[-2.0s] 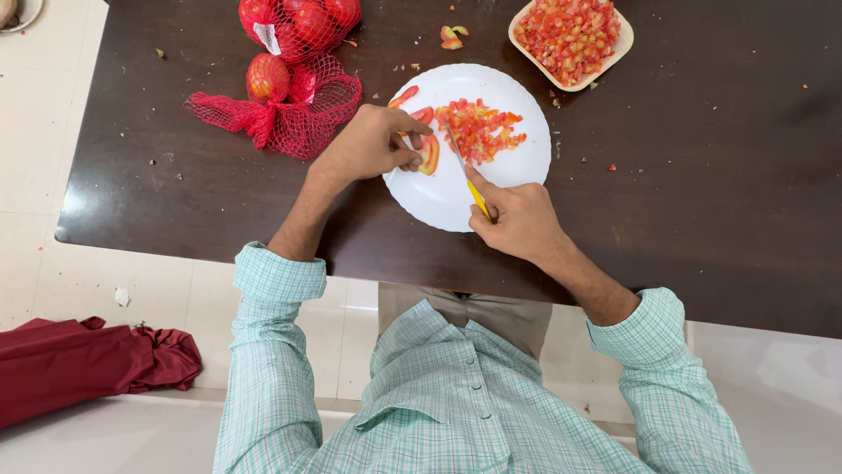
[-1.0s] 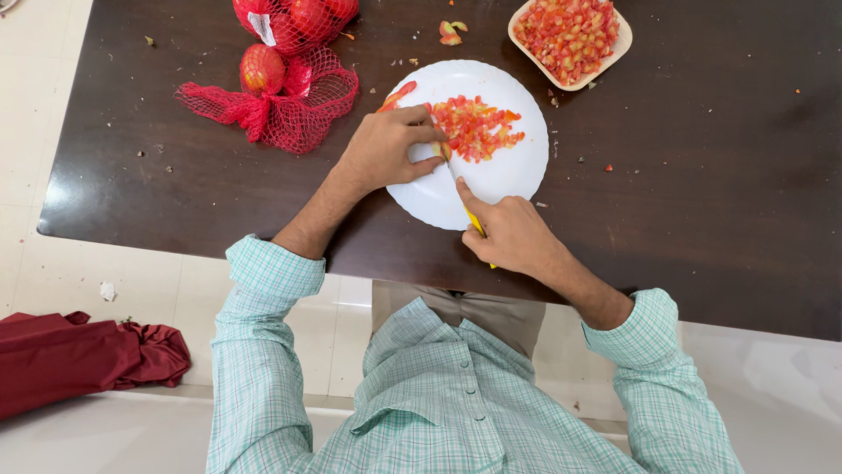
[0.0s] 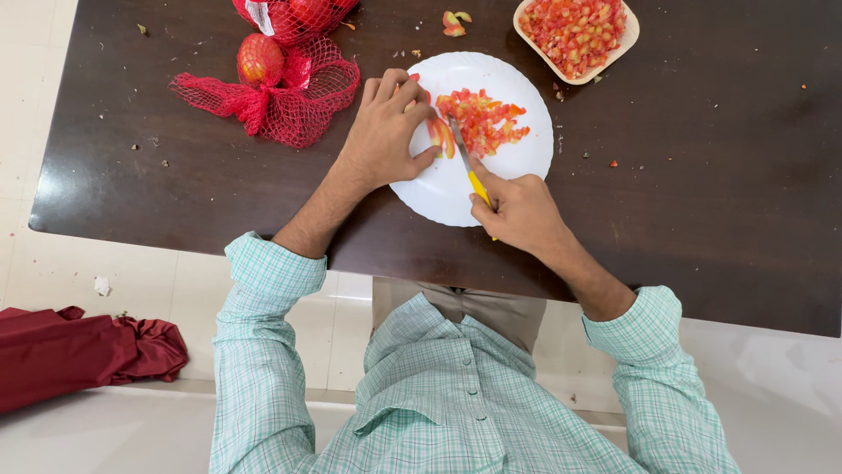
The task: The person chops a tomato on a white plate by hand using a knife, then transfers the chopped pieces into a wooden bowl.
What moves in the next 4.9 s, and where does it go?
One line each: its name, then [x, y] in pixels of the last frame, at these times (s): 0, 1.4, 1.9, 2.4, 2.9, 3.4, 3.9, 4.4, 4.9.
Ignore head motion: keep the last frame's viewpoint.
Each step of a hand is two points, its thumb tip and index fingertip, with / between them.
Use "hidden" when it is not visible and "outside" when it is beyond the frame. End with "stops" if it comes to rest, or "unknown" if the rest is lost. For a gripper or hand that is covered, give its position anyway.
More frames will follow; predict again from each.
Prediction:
yellow-handled knife: [470, 170] [456, 175] [468, 186] [489, 168] [481, 175] [472, 182] [475, 182] [469, 190] [478, 186]
red and yellow tomato slice: [442, 137] [442, 136] [439, 138] [437, 135] [439, 145] [426, 160] [430, 155] stops
left hand: [433, 148]/[429, 117] [432, 155]/[429, 121] [431, 156]/[428, 121] [422, 154]/[439, 106] [440, 163]/[441, 129] [434, 165]/[437, 153] [435, 159]/[433, 146] [436, 151]/[430, 143] [428, 154]/[425, 142]
right hand: [475, 198]/[470, 158] [461, 198]/[452, 155] [479, 216]/[464, 174] [499, 199]/[486, 151] [494, 206]/[479, 164] [488, 216]/[469, 174] [487, 215]/[473, 166] [481, 222]/[462, 176] [492, 218]/[475, 171]

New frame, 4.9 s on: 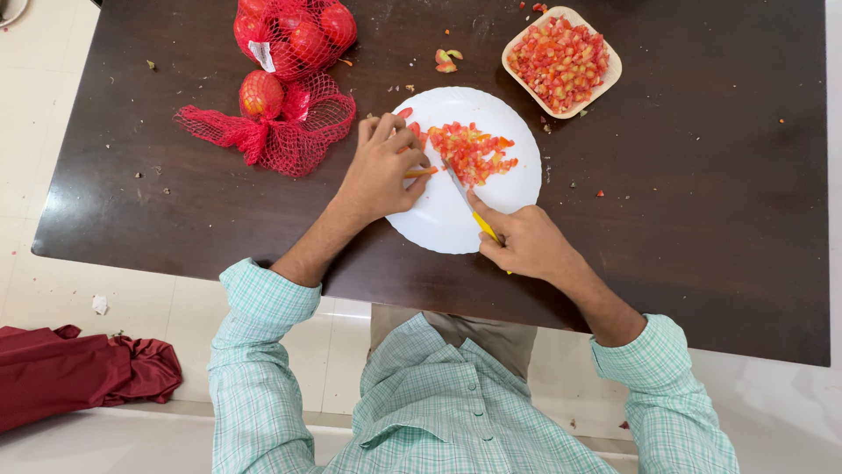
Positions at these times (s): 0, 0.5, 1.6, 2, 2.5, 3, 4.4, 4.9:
yellow-handled knife: [471, 208] [456, 218] [455, 216] [462, 216] [456, 208] [466, 210] [450, 210] [450, 212]
right hand: [485, 239]/[467, 193] [467, 246]/[452, 201] [465, 241]/[452, 198] [475, 248]/[460, 202] [467, 238]/[453, 195] [481, 246]/[462, 203] [458, 241]/[449, 196] [456, 241]/[447, 197]

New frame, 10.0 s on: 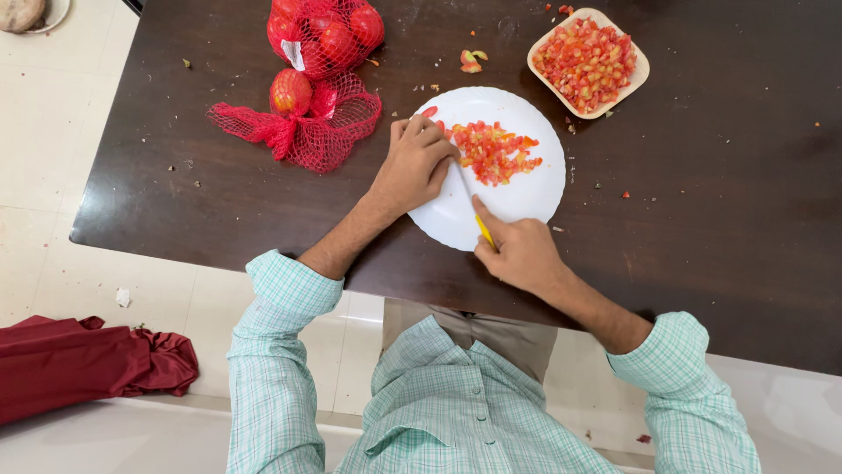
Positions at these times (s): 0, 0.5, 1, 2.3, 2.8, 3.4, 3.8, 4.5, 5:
yellow-handled knife: [475, 213] [478, 207] [480, 203] [475, 206] [482, 214] [485, 198] [819, 102] [477, 204] [477, 207]
thin tomato strip: hidden [445, 144] [447, 156] [446, 163] stops
left hand: [447, 160]/[455, 156] [437, 154]/[431, 149] [435, 167]/[433, 164] [441, 169]/[447, 163] [442, 165]/[448, 159] [444, 176]/[452, 165] [434, 181]/[453, 169] [437, 173]/[448, 163] [441, 169]/[447, 162]
right hand: [479, 244]/[471, 200] [483, 234]/[477, 194] [486, 232]/[479, 192] [482, 234]/[472, 192] [492, 241]/[479, 199] [492, 230]/[485, 186] [686, 143]/[745, 96] [486, 233]/[476, 190] [486, 233]/[475, 194]

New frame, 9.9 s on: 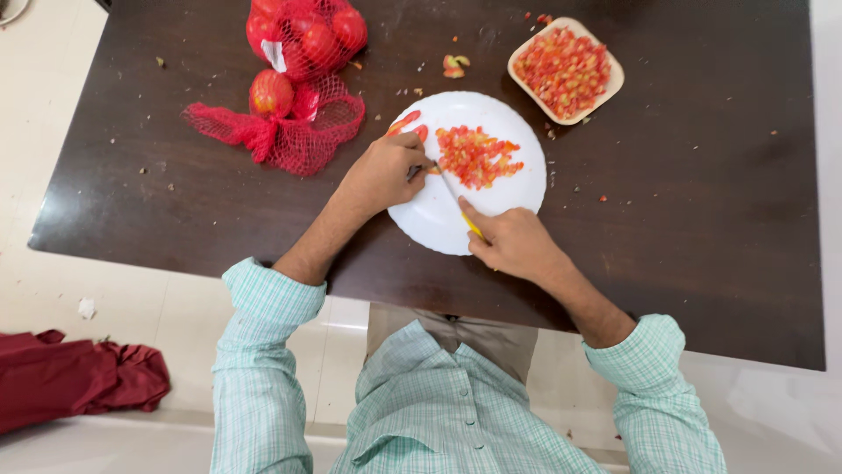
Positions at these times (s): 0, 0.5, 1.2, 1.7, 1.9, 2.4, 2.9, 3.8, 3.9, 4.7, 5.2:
yellow-handled knife: [462, 212] [477, 203] [466, 213] [464, 205] [461, 204] [460, 207] [469, 208] [458, 207] [459, 208] [466, 198] [464, 202]
left hand: [421, 174]/[433, 166] [421, 171]/[428, 162] [423, 167]/[426, 163] [428, 166]/[426, 158] [428, 166]/[427, 158] [429, 165]/[430, 158] [429, 164]/[425, 157] [427, 163]/[426, 159] [427, 164]/[426, 159] [414, 130]/[424, 116] [416, 153]/[414, 129]
right hand: [472, 237]/[461, 200] [491, 235]/[475, 195] [474, 235]/[460, 198] [473, 232]/[462, 196] [472, 231]/[460, 196] [468, 232]/[457, 193] [479, 240]/[465, 200] [467, 235]/[456, 196] [468, 236]/[457, 199] [476, 223]/[465, 189] [472, 228]/[461, 196]

